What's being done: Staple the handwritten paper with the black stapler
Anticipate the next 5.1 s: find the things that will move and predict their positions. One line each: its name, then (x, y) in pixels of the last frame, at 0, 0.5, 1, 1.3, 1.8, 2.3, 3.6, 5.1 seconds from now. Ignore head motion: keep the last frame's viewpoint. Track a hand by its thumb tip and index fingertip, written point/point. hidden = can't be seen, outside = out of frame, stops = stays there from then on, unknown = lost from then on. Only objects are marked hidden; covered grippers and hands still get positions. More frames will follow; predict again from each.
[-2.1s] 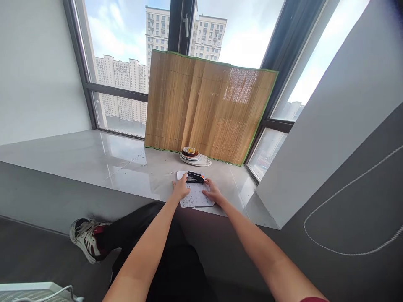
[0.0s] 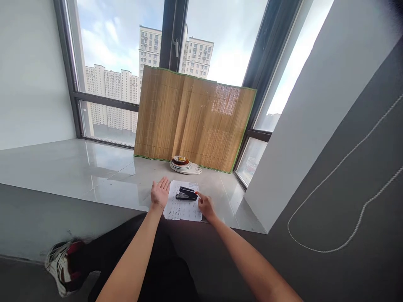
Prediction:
black stapler: (187, 194) (187, 194) (187, 194) (187, 195) (184, 191) (173, 193) (185, 195) (185, 195)
left hand: (153, 180)/(164, 176) (152, 184)/(167, 180) (153, 187)/(166, 184) (152, 187)/(166, 183) (153, 187)/(166, 183) (152, 188)/(167, 181) (147, 183)/(151, 197) (160, 187)/(163, 187)
right hand: (200, 199)/(196, 192) (200, 201)/(197, 192) (200, 201)/(197, 192) (200, 200)/(197, 193) (186, 194)/(186, 190) (179, 197)/(174, 197) (206, 197)/(202, 198) (228, 208)/(225, 202)

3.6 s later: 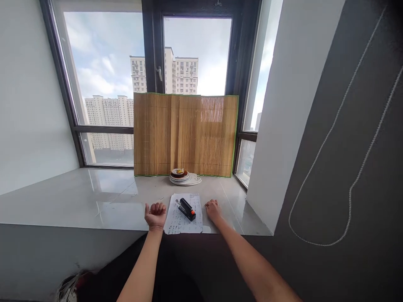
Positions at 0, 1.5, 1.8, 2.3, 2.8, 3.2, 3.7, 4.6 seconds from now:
strip of staples: hidden hidden (173, 193) (172, 195) (178, 201) stops
left hand: (148, 202)/(153, 215) (162, 203)/(165, 202) (171, 193)/(174, 195) (173, 197)/(175, 195) (181, 201)/(181, 203) stops
right hand: (208, 206)/(205, 207) (232, 214)/(229, 208) stops

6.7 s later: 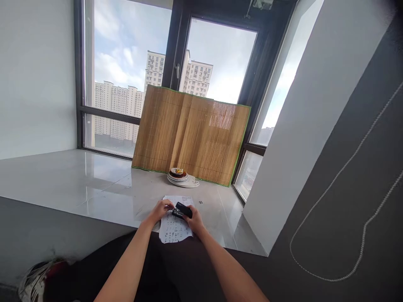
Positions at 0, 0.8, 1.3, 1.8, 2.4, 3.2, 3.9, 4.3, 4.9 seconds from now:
black stapler: (183, 211) (183, 210) (183, 211) (184, 211) (183, 212) (186, 214) (211, 221) (216, 224) (216, 224)
handwritten paper: (176, 222) (176, 222) (176, 222) (176, 222) (176, 222) (181, 224) (206, 230) (211, 231) (212, 231)
left hand: (174, 208)/(175, 209) (176, 208)/(174, 209) (172, 208)/(173, 208) (173, 208)/(176, 208) (171, 209)/(173, 203) (165, 211)/(172, 206) stops
right hand: (183, 217)/(184, 211) (184, 217)/(185, 211) (183, 216)/(184, 211) (184, 217)/(184, 211) (184, 217)/(184, 211) (186, 219)/(187, 217) (209, 226)/(215, 228) (220, 206)/(219, 209) (215, 212)/(213, 206)

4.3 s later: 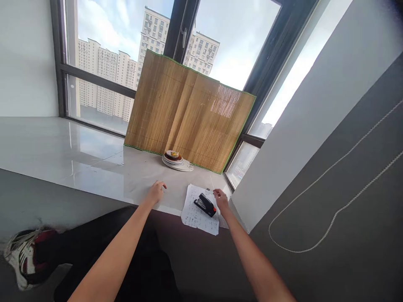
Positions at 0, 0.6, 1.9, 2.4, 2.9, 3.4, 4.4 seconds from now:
black stapler: (205, 205) (205, 205) (205, 205) (205, 205) (205, 205) (205, 205) (182, 192)
handwritten paper: (201, 211) (201, 211) (165, 196) (142, 192) (168, 197) (177, 199) (177, 199)
left hand: (159, 190)/(166, 189) (159, 189)/(165, 189) (148, 184)/(151, 189) (147, 184)/(150, 188) (149, 184)/(152, 188) (164, 192)/(169, 190) (163, 192)/(167, 190)
right hand: (212, 190)/(210, 192) (205, 195)/(204, 189) (167, 181)/(170, 176) (154, 177)/(158, 171) (172, 182)/(176, 176) (193, 182)/(192, 179) (183, 196)/(182, 190)

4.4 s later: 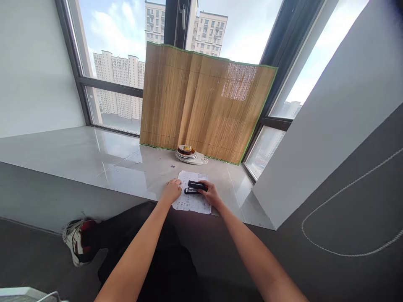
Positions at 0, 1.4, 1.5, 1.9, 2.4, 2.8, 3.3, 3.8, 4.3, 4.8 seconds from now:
black stapler: (196, 187) (197, 187) (197, 187) (197, 187) (197, 187) (196, 187) (195, 185) (192, 183) (175, 188) (186, 178)
left hand: (178, 187)/(182, 185) (167, 173)/(173, 172) (165, 174)/(171, 172) (165, 177)/(169, 175) (164, 177)/(168, 174) (163, 177)/(168, 173) (159, 173)/(167, 168) (156, 176)/(165, 168) stops
right hand: (198, 191)/(197, 185) (209, 194)/(206, 188) (209, 194)/(206, 188) (209, 195)/(206, 188) (210, 195)/(206, 189) (209, 195)/(206, 188) (199, 190)/(200, 181) (197, 185)/(194, 180) (183, 192)/(175, 190) (190, 182)/(189, 177)

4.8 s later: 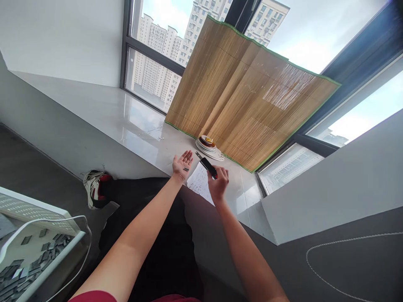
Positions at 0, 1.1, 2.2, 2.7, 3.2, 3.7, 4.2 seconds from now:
black stapler: (208, 166) (212, 178) stops
strip of staples: (186, 169) (187, 168) (234, 176) (230, 176) stops
left hand: (176, 155)/(187, 149) (176, 150)/(188, 148) (177, 152)/(178, 164) (179, 152)/(178, 164) (181, 149)/(181, 160) (195, 155)/(195, 152) (187, 159)/(189, 162)
right hand: (210, 171)/(210, 166) (188, 171)/(188, 169) (234, 175)/(236, 176) (238, 186)/(237, 188) (242, 198)/(240, 201) stops

